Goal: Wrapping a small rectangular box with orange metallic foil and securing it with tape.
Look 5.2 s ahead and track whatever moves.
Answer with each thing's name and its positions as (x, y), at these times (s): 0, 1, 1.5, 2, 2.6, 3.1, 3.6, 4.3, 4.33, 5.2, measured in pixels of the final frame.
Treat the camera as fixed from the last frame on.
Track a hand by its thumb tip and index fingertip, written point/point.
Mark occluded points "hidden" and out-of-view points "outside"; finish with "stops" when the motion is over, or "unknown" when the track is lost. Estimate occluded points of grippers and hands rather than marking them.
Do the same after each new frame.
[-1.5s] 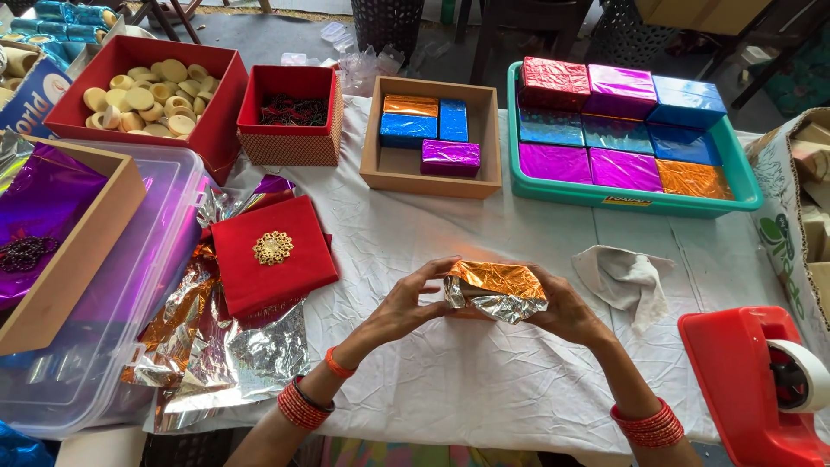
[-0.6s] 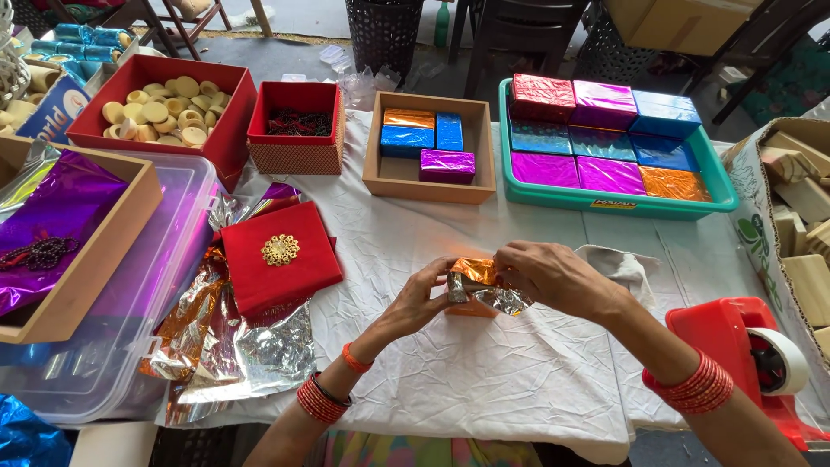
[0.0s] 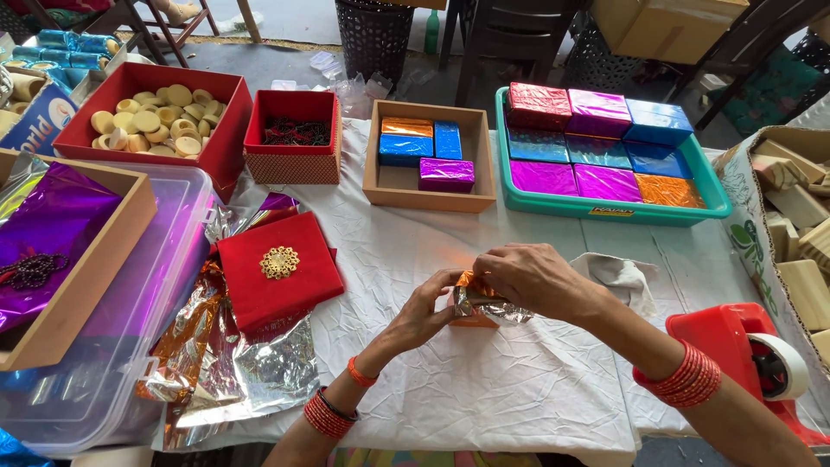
right hand: (480, 283)/(481, 275) (489, 279)/(468, 255) (535, 323)/(507, 274) (539, 256)/(549, 248) (543, 282)/(550, 270) (505, 323)/(485, 310) (499, 318)/(482, 305) (492, 301)/(480, 293) (491, 300)/(479, 293) (483, 288)/(480, 284)

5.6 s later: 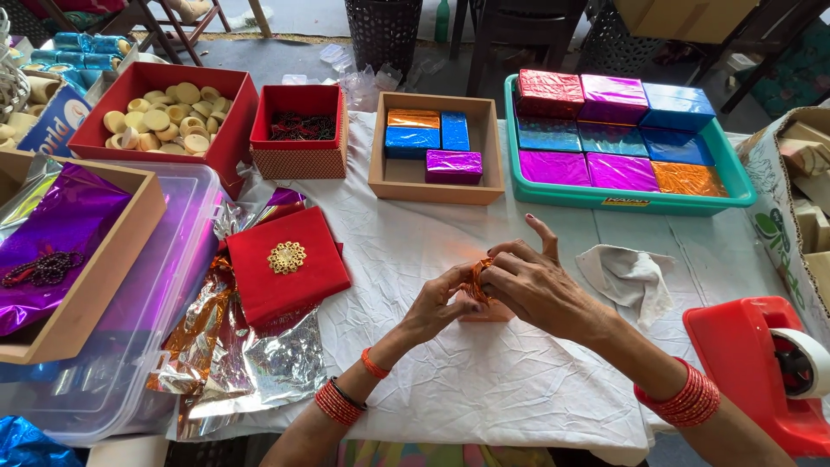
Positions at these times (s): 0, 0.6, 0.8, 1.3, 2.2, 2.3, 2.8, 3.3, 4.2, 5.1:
small box wrapped in orange foil: (489, 291) (494, 288) (504, 282) (507, 284) (505, 286) (505, 287) (503, 287) (504, 283) (506, 283) (501, 287)
left hand: (481, 311)/(485, 266) (488, 299)/(483, 278) (487, 291)/(481, 273) (488, 277)/(482, 277) (489, 278)/(479, 277) (493, 291)/(483, 276) (487, 291)/(491, 265) (489, 282)/(482, 270) (488, 289)/(481, 266) (492, 291)/(481, 260)
right hand: (489, 288)/(483, 284) (505, 289)/(505, 280) (502, 334)/(499, 325) (493, 346)/(475, 325) (495, 325)/(490, 304) (496, 323)/(492, 304) (500, 310)/(493, 295) (546, 282)/(567, 254) (519, 268)/(555, 219) (502, 276)/(522, 241)

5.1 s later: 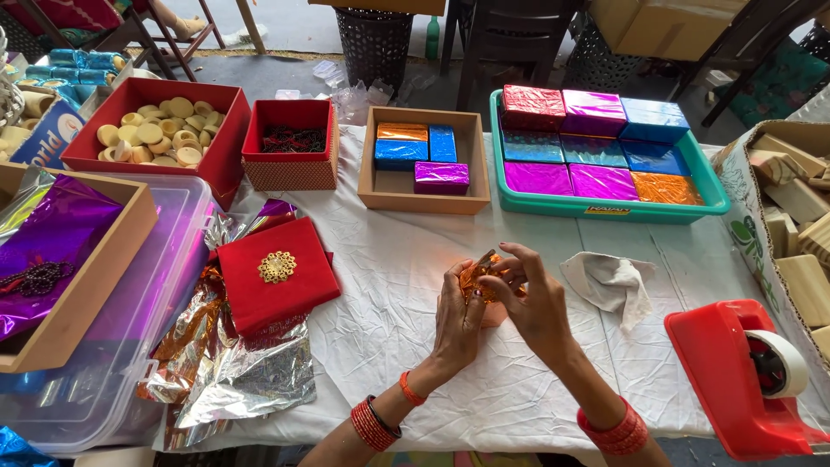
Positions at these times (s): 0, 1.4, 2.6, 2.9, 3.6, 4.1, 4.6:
left hand: (479, 293)/(469, 263) (477, 293)/(468, 262) (457, 272)/(486, 269) (465, 271)/(483, 269) (484, 275)/(489, 267) stops
right hand: (489, 278)/(507, 244) (501, 285)/(507, 264) (499, 312)/(478, 289) (497, 313)/(477, 287) (494, 313)/(478, 287) (488, 310)/(493, 288) (492, 312)/(477, 288)

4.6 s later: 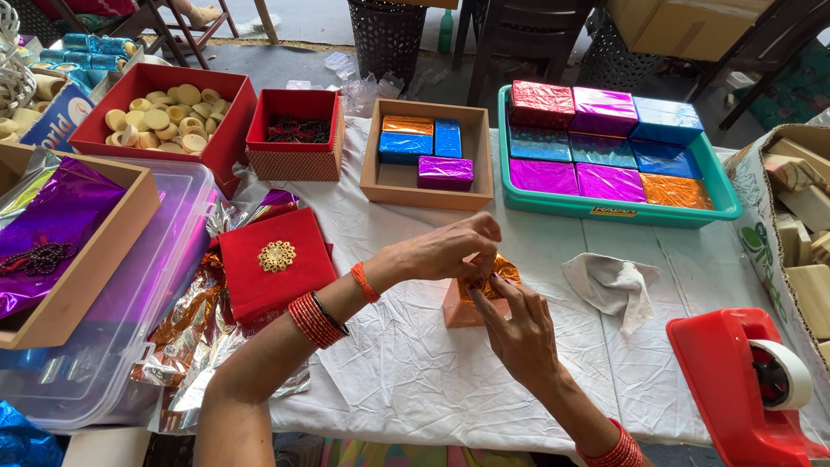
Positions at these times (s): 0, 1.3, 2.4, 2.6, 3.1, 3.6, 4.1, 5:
left hand: (484, 276)/(486, 268) (460, 300)/(484, 269) (465, 304)/(497, 276) (468, 305)/(490, 278) (473, 303)/(492, 279) stops
right hand: (487, 311)/(472, 286) (514, 303)/(506, 279) (502, 319)/(512, 293) (510, 306)/(522, 279) (505, 262)/(500, 248) (521, 253)/(509, 243) (517, 250)/(493, 242) (517, 249)/(508, 248)

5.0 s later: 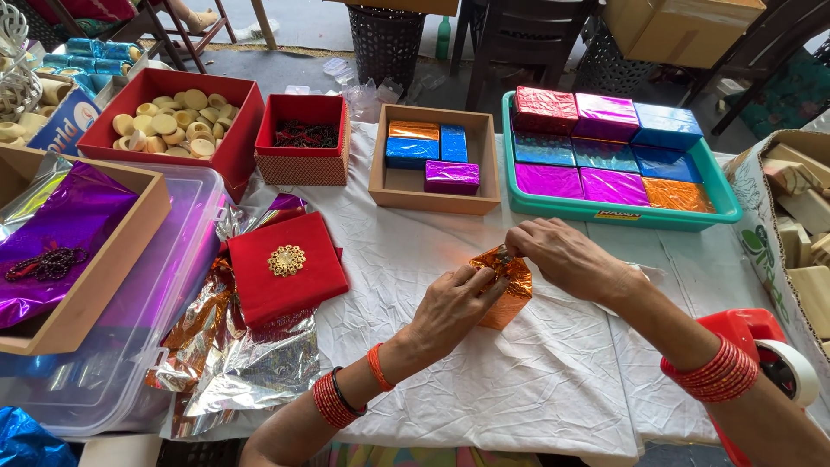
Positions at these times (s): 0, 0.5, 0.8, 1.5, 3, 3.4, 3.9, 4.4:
left hand: (482, 299)/(504, 277) (483, 299)/(502, 275) (483, 298)/(501, 275) (482, 299)/(503, 276) (484, 297)/(501, 272) (479, 295)/(502, 272) (483, 290)/(493, 273) (469, 288)/(494, 253)
right hand: (526, 249)/(517, 248) (517, 272)/(508, 224) (517, 270)/(511, 232) (524, 259)/(506, 247) (523, 288)/(523, 258) (525, 292)/(524, 263) (525, 295)/(500, 279) (526, 294)/(501, 279)

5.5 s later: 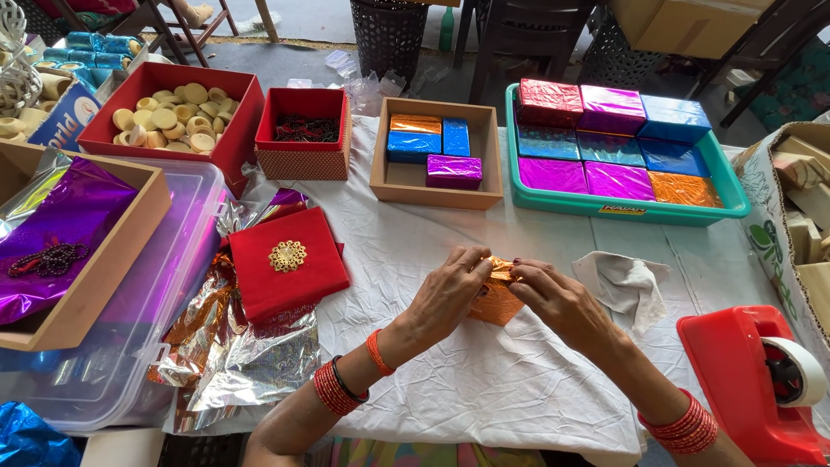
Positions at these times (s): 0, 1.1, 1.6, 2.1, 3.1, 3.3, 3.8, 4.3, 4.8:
small box wrapped in orange foil: (495, 292) (499, 284) (498, 275) (501, 272) stops
left hand: (473, 288)/(491, 261) (489, 292)/(486, 278) (492, 295)/(500, 272) (493, 299)/(497, 285) (495, 297)/(510, 274) (494, 295)/(511, 267) (495, 297)/(509, 271) (495, 300)/(510, 278) (497, 299)/(508, 282)
right hand: (526, 298)/(511, 282) (522, 298)/(533, 279) (522, 290)/(529, 284) (521, 290)/(525, 265) (523, 285)/(522, 276) (522, 286)/(521, 273) (527, 286)/(520, 270) (532, 285)/(522, 270) (542, 287)/(539, 271)

